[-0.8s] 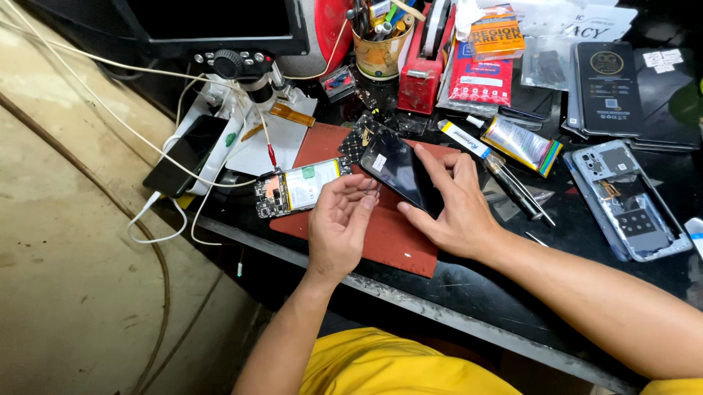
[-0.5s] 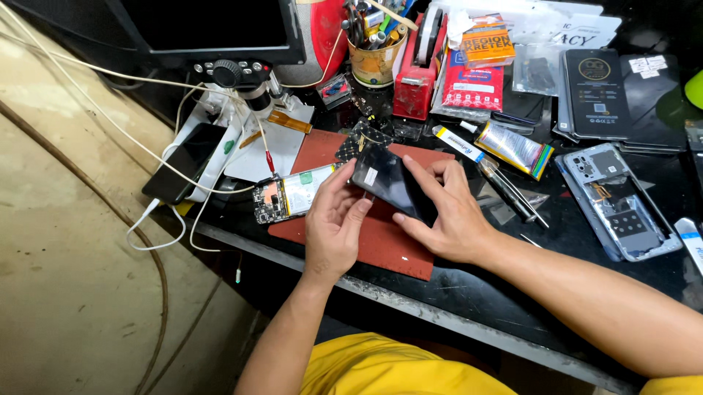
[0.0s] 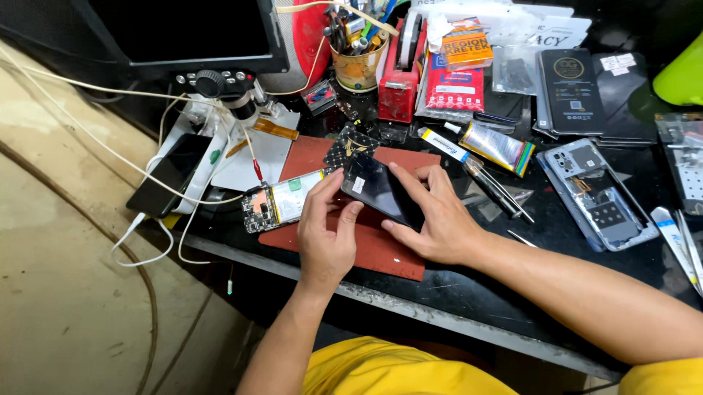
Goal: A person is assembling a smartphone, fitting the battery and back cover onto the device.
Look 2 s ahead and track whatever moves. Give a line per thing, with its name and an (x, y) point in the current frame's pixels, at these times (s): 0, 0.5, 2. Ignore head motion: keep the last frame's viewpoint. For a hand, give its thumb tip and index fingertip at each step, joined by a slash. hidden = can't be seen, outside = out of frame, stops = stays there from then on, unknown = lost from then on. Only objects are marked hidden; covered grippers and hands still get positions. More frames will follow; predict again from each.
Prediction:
black phone screen with white sticker: (381, 190) (392, 182) outside
left hand: (359, 202)/(339, 175) (350, 229)/(343, 204) (383, 227)/(378, 210)
right hand: (388, 225)/(393, 165) (386, 219)/(401, 150) outside

